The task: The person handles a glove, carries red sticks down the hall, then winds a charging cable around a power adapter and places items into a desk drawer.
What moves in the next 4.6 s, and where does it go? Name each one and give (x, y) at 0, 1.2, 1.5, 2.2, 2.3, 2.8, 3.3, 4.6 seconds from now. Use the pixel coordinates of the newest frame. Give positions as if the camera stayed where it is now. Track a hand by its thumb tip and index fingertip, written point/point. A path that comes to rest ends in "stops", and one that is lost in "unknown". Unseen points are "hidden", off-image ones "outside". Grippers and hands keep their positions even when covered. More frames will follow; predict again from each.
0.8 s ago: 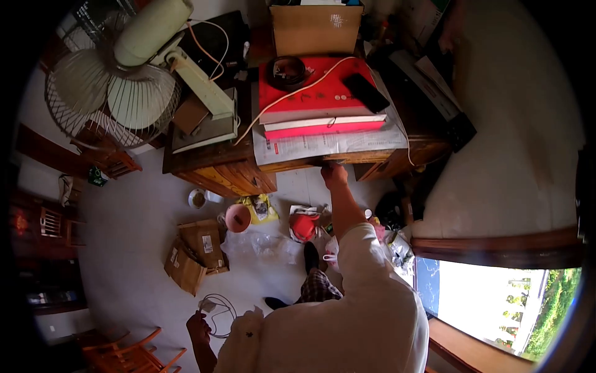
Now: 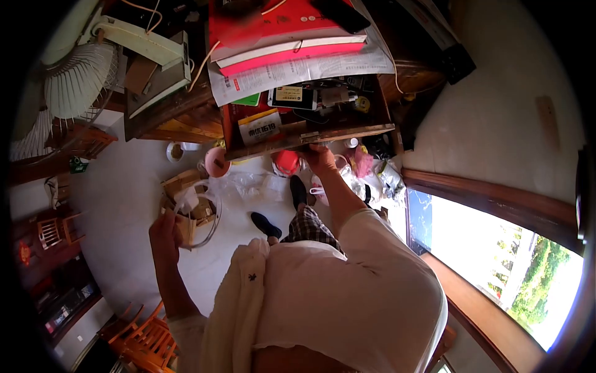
white power adapter with coiled cable: (196, 210) (273, 108) (273, 105) (286, 85) (286, 85) hidden hidden hidden
wooden desk drawer: (308, 126) (311, 142) (309, 141) (312, 127) (310, 119) (297, 93) (294, 87) (294, 87)
left hand: (170, 213)/(177, 222) (248, 99)/(238, 92) (280, 139)/(281, 117) (271, 121)/(274, 102) (267, 118)/(268, 100) (235, 163)/(232, 157) (203, 234)/(203, 237) (258, 271)/(256, 267)
right hand: (313, 145)/(310, 137) (316, 164)/(313, 159) (315, 163)/(311, 159) (317, 140)/(313, 137) (311, 129)/(308, 124) (303, 95)/(303, 101) (355, 226)/(357, 230) (366, 301)/(365, 302)

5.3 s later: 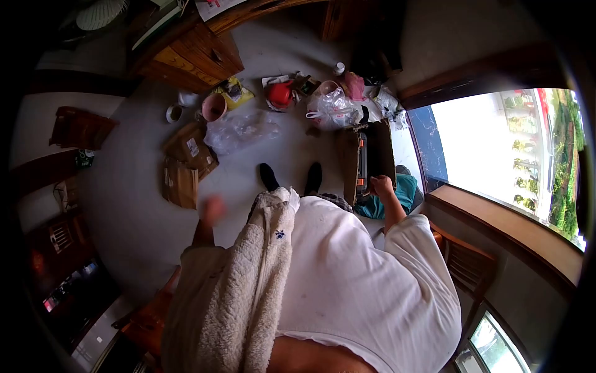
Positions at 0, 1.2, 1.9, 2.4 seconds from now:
left hand: (219, 197)/(221, 198) (214, 242)/(218, 240) (208, 289)/(211, 288) (166, 278)/(170, 277)
right hand: (371, 178)/(371, 182) (335, 175)/(339, 177) (239, 208)/(243, 210) (178, 187)/(181, 187)

